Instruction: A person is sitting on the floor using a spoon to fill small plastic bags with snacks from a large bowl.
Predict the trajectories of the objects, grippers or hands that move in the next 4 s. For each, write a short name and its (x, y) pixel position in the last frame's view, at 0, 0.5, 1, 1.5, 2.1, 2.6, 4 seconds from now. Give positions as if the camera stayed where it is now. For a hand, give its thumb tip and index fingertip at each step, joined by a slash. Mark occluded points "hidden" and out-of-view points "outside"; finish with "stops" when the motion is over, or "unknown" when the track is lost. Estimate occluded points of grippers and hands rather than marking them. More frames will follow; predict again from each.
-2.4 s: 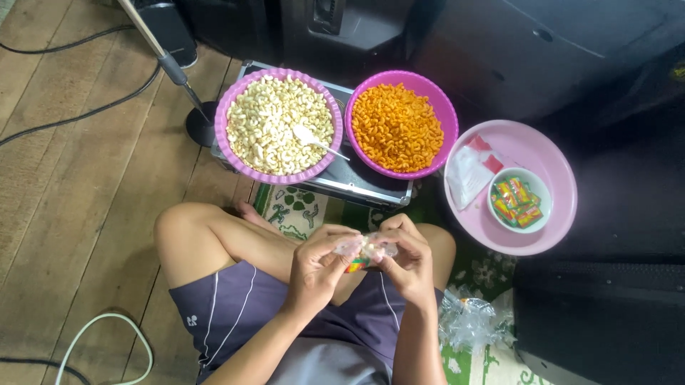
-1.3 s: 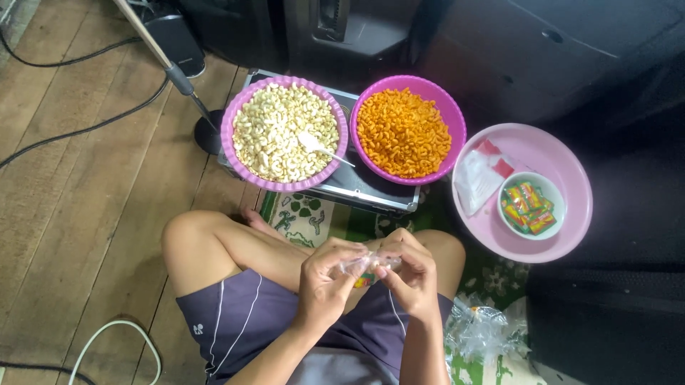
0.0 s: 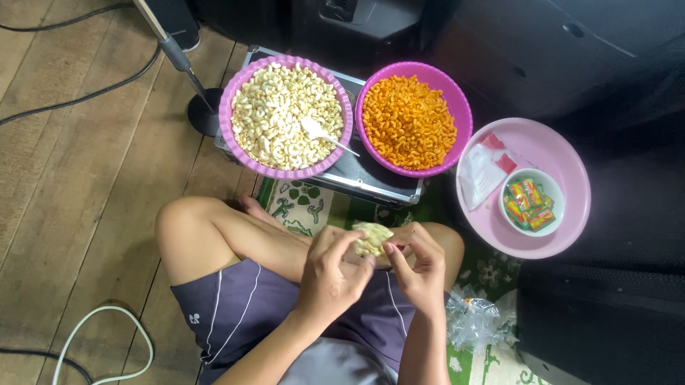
small clear plastic snack bag: (370, 240) (338, 198) (316, 148) (310, 131) (307, 135) stops
white plastic spoon: (323, 134) (323, 134) (323, 134) (331, 148) (318, 123) (342, 87) (343, 126)
left hand: (370, 258)/(362, 235) (325, 208)/(326, 198) (302, 153)/(306, 148) (295, 138)/(297, 129) (296, 145)/(297, 134) stops
right hand: (384, 248)/(386, 249) (349, 191)/(349, 190) (334, 138)/(334, 131) (367, 169)/(371, 164) (335, 127)/(329, 123) (352, 97)/(350, 93) (368, 134)/(358, 133)

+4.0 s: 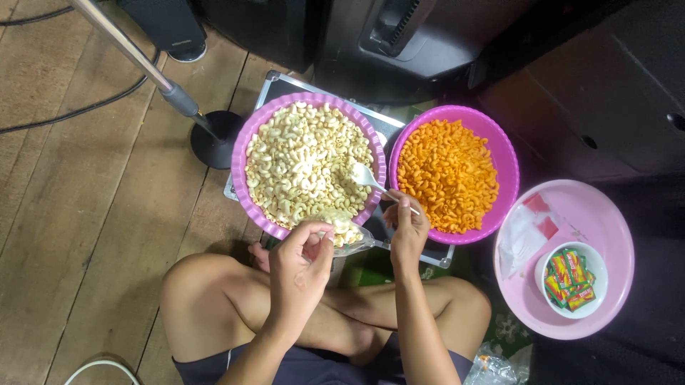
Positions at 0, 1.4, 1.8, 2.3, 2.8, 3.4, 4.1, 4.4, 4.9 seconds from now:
small clear plastic snack bag: (344, 233) (345, 228) (344, 227) (343, 228) (352, 232) (395, 367) outside outside outside
white plastic spoon: (375, 184) (363, 187) (377, 190) (368, 232) (362, 198) (353, 197) stops
left hand: (332, 242)/(335, 231) (332, 235)/(336, 222) (333, 233)/(335, 221) (331, 227)/(334, 220) (338, 248)/(344, 237) (381, 374)/(386, 353) outside outside outside
right hand: (404, 198)/(391, 192) (380, 195)/(371, 192) (413, 202)/(398, 198) (414, 270)/(401, 258) (380, 227)/(380, 211) (407, 350)/(402, 343) outside outside outside

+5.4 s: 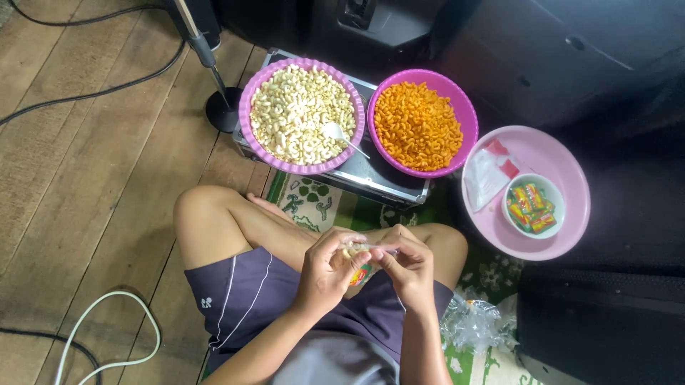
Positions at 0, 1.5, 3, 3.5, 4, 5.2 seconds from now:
small clear plastic snack bag: (359, 262) (343, 155) (316, 116) stops
white plastic spoon: (342, 137) (342, 137) (342, 137) (346, 124) (347, 123) (339, 124)
left hand: (370, 256)/(365, 243) (341, 143)/(340, 149) (303, 118)/(304, 107) (307, 126)/(308, 114) stops
right hand: (372, 253)/(373, 255) (351, 161)/(352, 162) (379, 138)/(387, 138) (365, 131)/(363, 126) (374, 132)/(368, 127) (357, 134)/(350, 129)

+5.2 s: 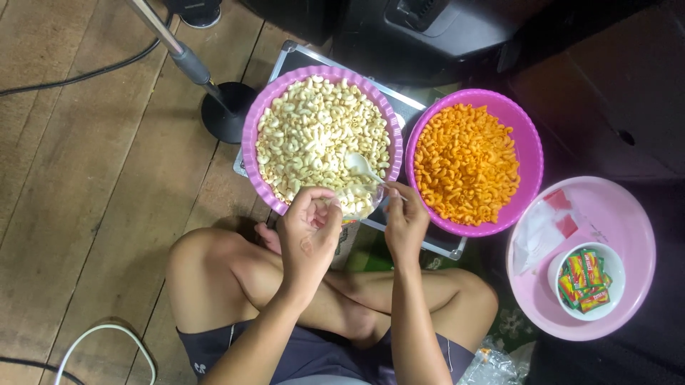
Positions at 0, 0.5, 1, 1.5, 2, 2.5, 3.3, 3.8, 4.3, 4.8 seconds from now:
small clear plastic snack bag: (355, 200) (357, 202) (355, 210) (352, 209) (355, 206) (351, 206) (357, 215) (356, 214) (357, 210) (358, 205)
white plastic spoon: (371, 173) (386, 177) (397, 209) (389, 175) (378, 176) (417, 187) (382, 166) (385, 166) (382, 166) (409, 199)
left hand: (337, 204)/(339, 197) (336, 203)/(340, 198) (334, 210)/(340, 206) (334, 212)/(337, 207) (334, 213)/(338, 206) (335, 213)/(341, 203) (340, 216)/(344, 211) (340, 218)/(344, 211) (340, 213)/(343, 208) (342, 207)/(346, 200)
right hand: (395, 191)/(387, 184) (417, 197)/(410, 189) (446, 242)/(432, 236) (409, 187)/(404, 182) (407, 193)/(398, 186) (460, 220)/(452, 208) (408, 181)/(398, 174) (411, 182)/(399, 174) (411, 184)/(402, 177) (461, 225)/(450, 215)

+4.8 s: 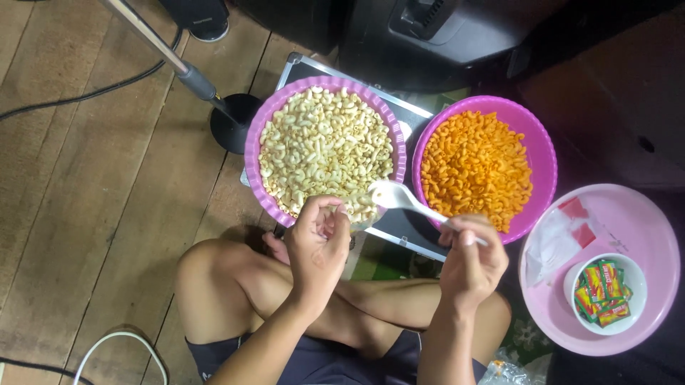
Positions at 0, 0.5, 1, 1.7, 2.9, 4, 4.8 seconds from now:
small clear plastic snack bag: (360, 210) (360, 211) (361, 205) (362, 206) (363, 208) (361, 222) outside
white plastic spoon: (413, 204) (411, 187) (392, 178) (391, 170) (383, 172) (377, 179) (357, 166)
left hand: (343, 212)/(347, 205) (338, 208)/(344, 202) (340, 202)/(347, 199) (343, 206)/(347, 198) (345, 217)/(344, 204) (344, 228)/(347, 221) outside
right hand: (468, 231)/(457, 220) (442, 202)/(432, 196) (419, 192)/(409, 185) (417, 189)/(406, 181) (408, 192)/(402, 182) (389, 209)/(389, 196) outside

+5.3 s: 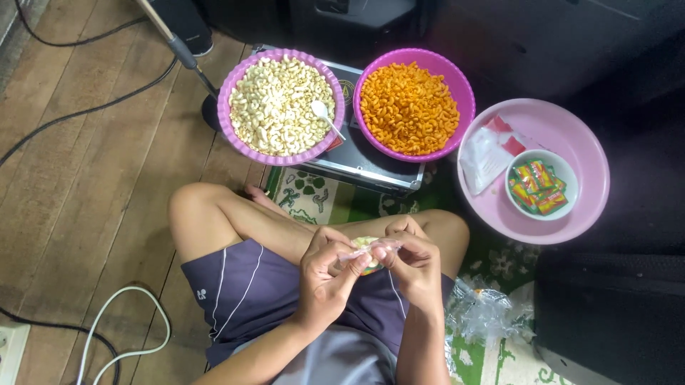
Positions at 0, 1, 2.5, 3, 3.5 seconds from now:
small clear plastic snack bag: (367, 256) (323, 211) (340, 231) stops
left hand: (368, 258)/(362, 262) (329, 196)/(328, 191) (343, 214)/(340, 208) (347, 209)/(344, 202) (336, 211)/(339, 203)
right hand: (375, 253)/(374, 248) (330, 194)/(329, 194) (348, 206)/(350, 220) (343, 200)/(345, 214) (344, 203)/(346, 211)

